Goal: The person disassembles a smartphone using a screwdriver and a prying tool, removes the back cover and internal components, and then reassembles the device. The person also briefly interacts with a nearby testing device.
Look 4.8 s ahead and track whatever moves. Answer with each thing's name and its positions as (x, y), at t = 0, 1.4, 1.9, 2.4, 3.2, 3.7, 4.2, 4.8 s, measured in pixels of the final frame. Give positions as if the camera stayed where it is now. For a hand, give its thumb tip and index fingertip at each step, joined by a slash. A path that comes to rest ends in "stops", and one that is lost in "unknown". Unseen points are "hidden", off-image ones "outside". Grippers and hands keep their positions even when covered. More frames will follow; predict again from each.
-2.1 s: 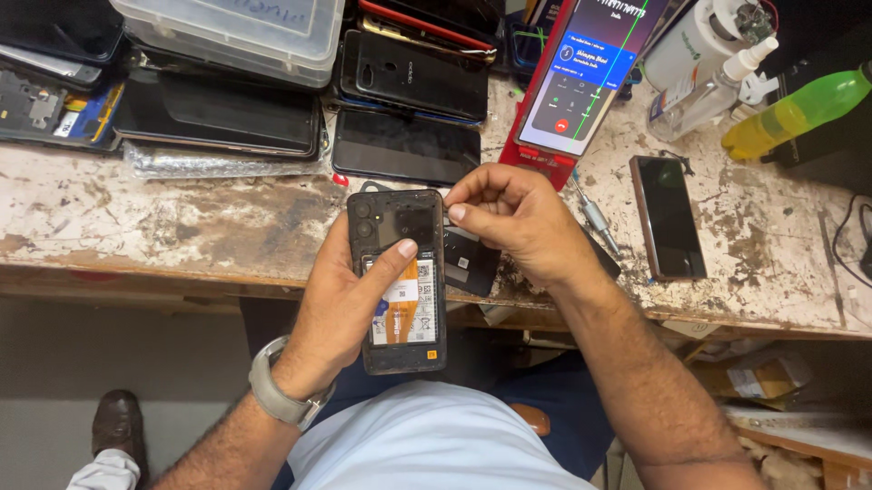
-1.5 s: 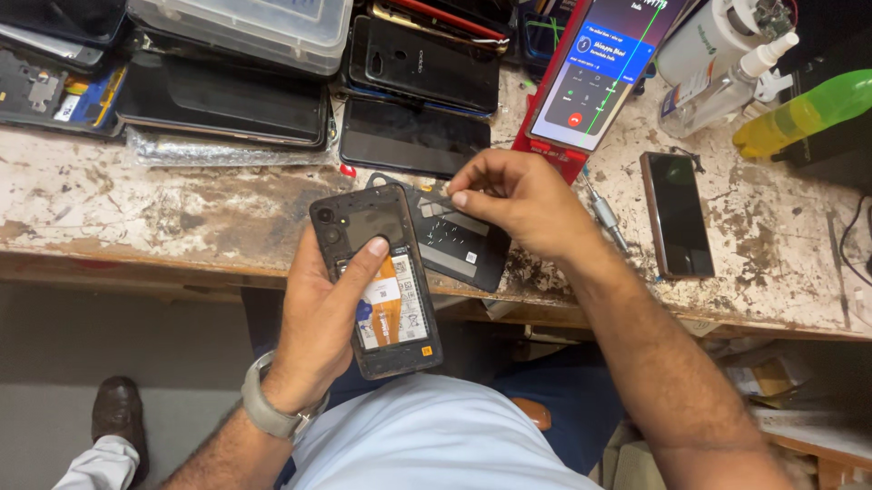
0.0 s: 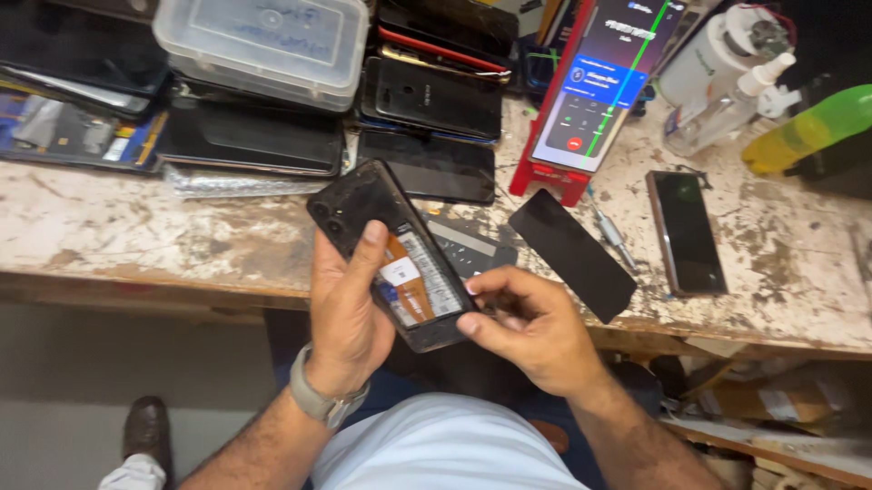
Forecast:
black smartphone with exposed battery: (392, 256) (373, 213) (369, 217) (351, 235) (363, 218) (354, 220) (348, 221) (347, 225)
thin metal prying blade: hidden hidden hidden hidden (468, 291) (464, 284) (457, 281) (457, 277)
left hand: (369, 222)/(369, 186) (395, 225)/(364, 189) (377, 225)/(357, 189) (358, 240)/(328, 187) (379, 229)/(347, 190) (382, 238)/(338, 199) (384, 237)/(336, 202) (383, 236)/(331, 200)
right hand: (467, 323)/(468, 293) (494, 275)/(491, 259) (502, 253)/(495, 236) (494, 242)/(497, 232) (478, 295)/(480, 274) (470, 295)/(470, 273) (466, 292)/(465, 273) (463, 286)/(459, 267)

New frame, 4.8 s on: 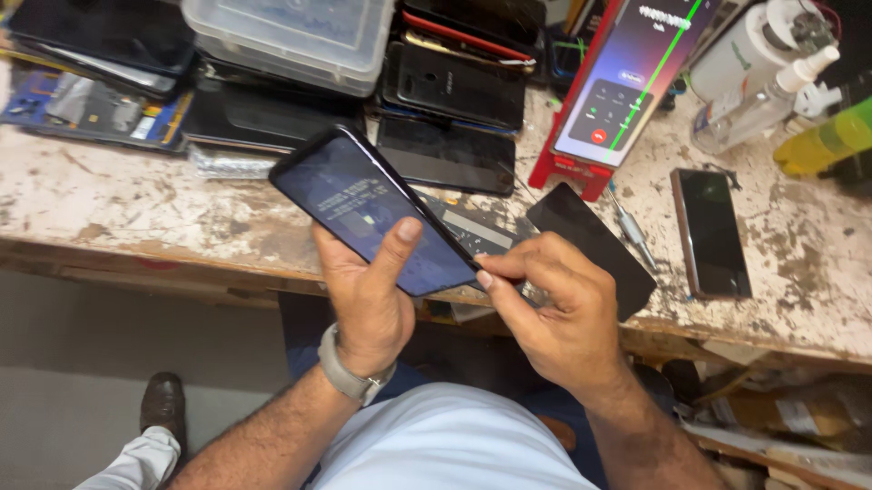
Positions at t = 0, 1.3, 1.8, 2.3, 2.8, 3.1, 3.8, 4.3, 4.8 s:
black smartphone with exposed battery: (372, 211) (366, 211) (363, 212) (382, 223) (382, 236) (381, 232) (383, 236) (379, 241) (379, 242)
thin metal prying blade: (480, 268) hidden hidden (480, 250) (475, 247) (471, 245) (460, 235) (447, 240) hidden
left hand: (408, 224)/(357, 185) (383, 213)/(362, 184) (373, 211)/(343, 183) (399, 225)/(372, 189) (405, 243)/(391, 219) (380, 229)/(383, 205) (372, 219)/(373, 197) (385, 228)/(386, 210) (383, 235)/(378, 214)
right hand: (485, 278)/(482, 258) (465, 263)/(475, 250) (499, 272)/(508, 262) (488, 260)/(494, 247) (478, 251)/(486, 241) (480, 258)/(483, 246) (472, 247)/(477, 231) (459, 252)/(464, 236) (451, 251)/(463, 239)

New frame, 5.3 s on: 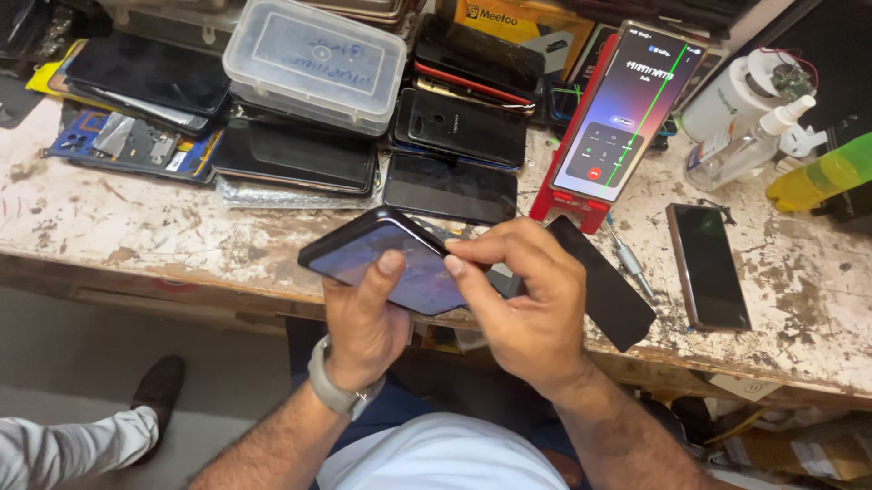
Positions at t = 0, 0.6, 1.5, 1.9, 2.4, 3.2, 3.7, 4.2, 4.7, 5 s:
black smartphone with exposed battery: (386, 260) (373, 273) (390, 271) (397, 269) (407, 269) (411, 263) (413, 262) (416, 262) (420, 258) (420, 256)
thin metal prying blade: hidden (472, 265) (453, 262) (454, 260) (460, 259) (479, 228) (473, 228) (475, 231) (469, 226) (488, 228)
left hand: (392, 260)/(382, 233) (408, 292)/(393, 258) (424, 289)/(420, 259) (427, 289)/(423, 257) (432, 288)/(433, 258) (437, 284)/(436, 254) (439, 280)/(437, 250) (438, 281)/(441, 248) (444, 278)/(443, 247) (445, 276)/(443, 245)
right hand: (450, 261)/(453, 247) (487, 274)/(494, 256) (463, 270)/(467, 256) (462, 268)/(465, 257) (472, 270)/(468, 251) (491, 271)/(465, 244) (497, 280)/(475, 242) (495, 259)/(483, 244) (497, 269)/(474, 236) (501, 272)/(481, 235)

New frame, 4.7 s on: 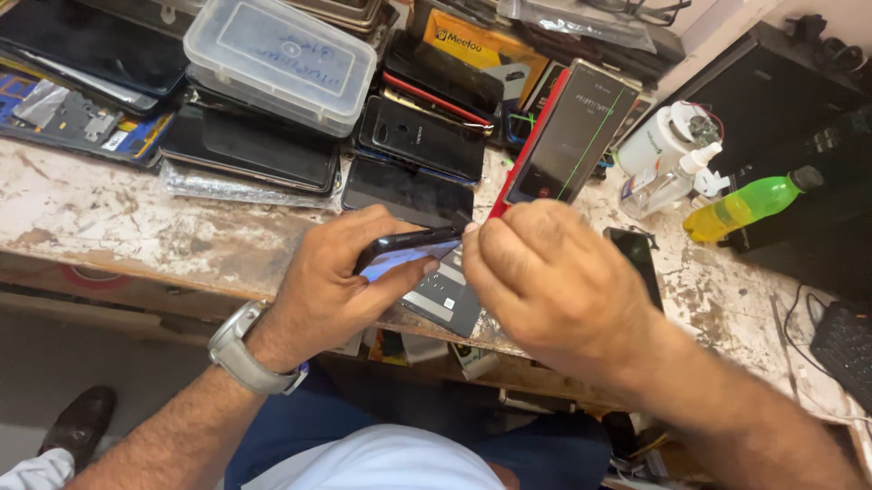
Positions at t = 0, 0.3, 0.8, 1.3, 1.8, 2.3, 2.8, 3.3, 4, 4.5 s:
black smartphone with exposed battery: (411, 250) (411, 249) (400, 255) (355, 225) (370, 239) (370, 243) (397, 266) (422, 314) (435, 323) (432, 329)
thin metal prying blade: (467, 222) (485, 226) (497, 242) (508, 257) (519, 272) stops
left hand: (434, 273)/(436, 241) (434, 270)/(435, 240) (422, 263)/(417, 221) (317, 187)/(326, 157) (345, 198)/(351, 175) (359, 213)/(343, 185) (407, 259)/(385, 222) (444, 325)/(419, 290) (451, 342)/(431, 304) (448, 352)/(429, 308)
right hand: (489, 267)/(473, 232) (492, 270)/(481, 231) (528, 242)/(540, 231) (501, 269)/(507, 262) (462, 306)/(458, 274) (450, 304)/(450, 267) (459, 287)/(471, 256) (502, 289)/(514, 257) (507, 307)/(520, 281) (506, 313)/(516, 298)

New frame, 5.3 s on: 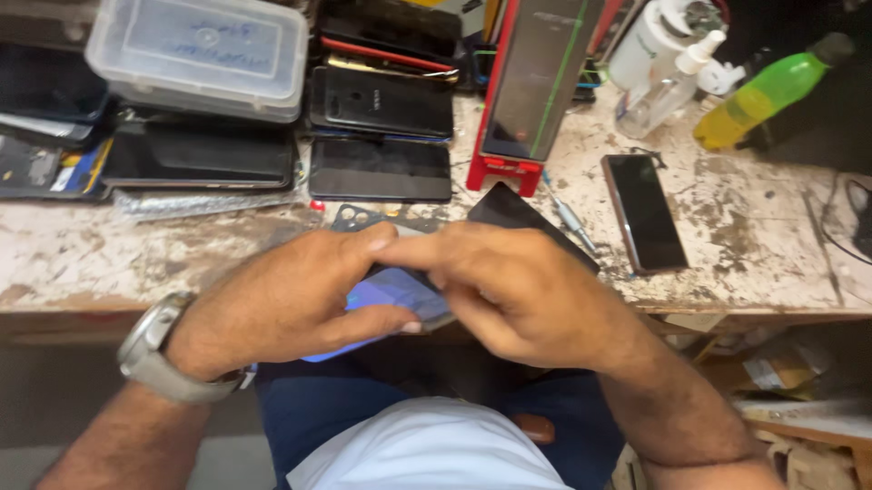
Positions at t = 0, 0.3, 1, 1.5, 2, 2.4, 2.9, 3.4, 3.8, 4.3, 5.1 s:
black smartphone with exposed battery: (388, 302) (399, 250) (347, 222) (324, 222) (331, 219) (324, 202) (322, 207) (325, 190) (335, 189) (351, 191) (269, 216)
left hand: (414, 328)/(397, 263) (404, 260)/(368, 173) (323, 204)/(326, 179) (325, 211)/(268, 166) (355, 212)/(284, 162) (340, 201)/(278, 150) (351, 208)/(293, 153) (415, 218)/(293, 124) (423, 213)/(298, 128) (428, 217)/(306, 127) (228, 246)/(255, 64)
right hand: (442, 284)/(397, 248) (482, 237)/(447, 195) (458, 242)/(485, 233) (446, 246)/(461, 233) (453, 238)/(459, 227) (435, 256)/(426, 237) (429, 245)/(420, 218) (368, 171)/(341, 124) (386, 165)/(383, 137) (405, 162)/(403, 124) (366, 324)/(380, 223)

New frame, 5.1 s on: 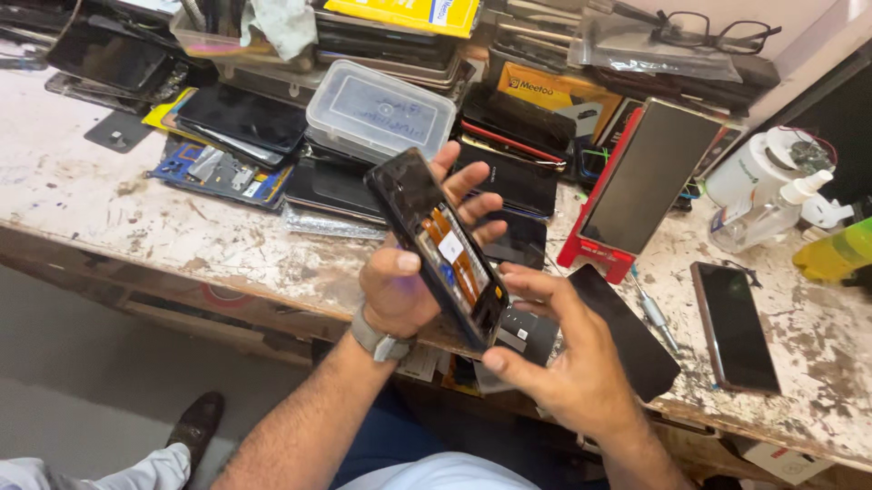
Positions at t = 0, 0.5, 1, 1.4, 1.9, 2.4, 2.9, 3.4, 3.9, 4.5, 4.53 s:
black smartphone with exposed battery: (436, 248) (435, 259) (447, 255) (456, 250) (471, 249) (480, 244) (512, 236) (514, 236) (550, 233) (555, 238) (555, 237)
left hand: (416, 261)/(455, 143) (407, 278)/(457, 141) (433, 277)/(468, 148) (441, 271)/(469, 153) (469, 258)/(472, 161) (477, 253)/(466, 160) (534, 274)/(486, 184) (547, 276)/(488, 177) (561, 280)/(518, 163) (566, 283)/(524, 170) (565, 284)/(524, 170)
right hand: (484, 353)/(510, 274) (453, 369)/(504, 283) (466, 366)/(515, 287) (481, 359)/(510, 284) (496, 342)/(511, 284) (512, 318)/(522, 268) (544, 258)/(557, 196) (549, 260)/(561, 191) (607, 248)/(607, 191) (600, 252)/(617, 223) (600, 253)/(618, 224)

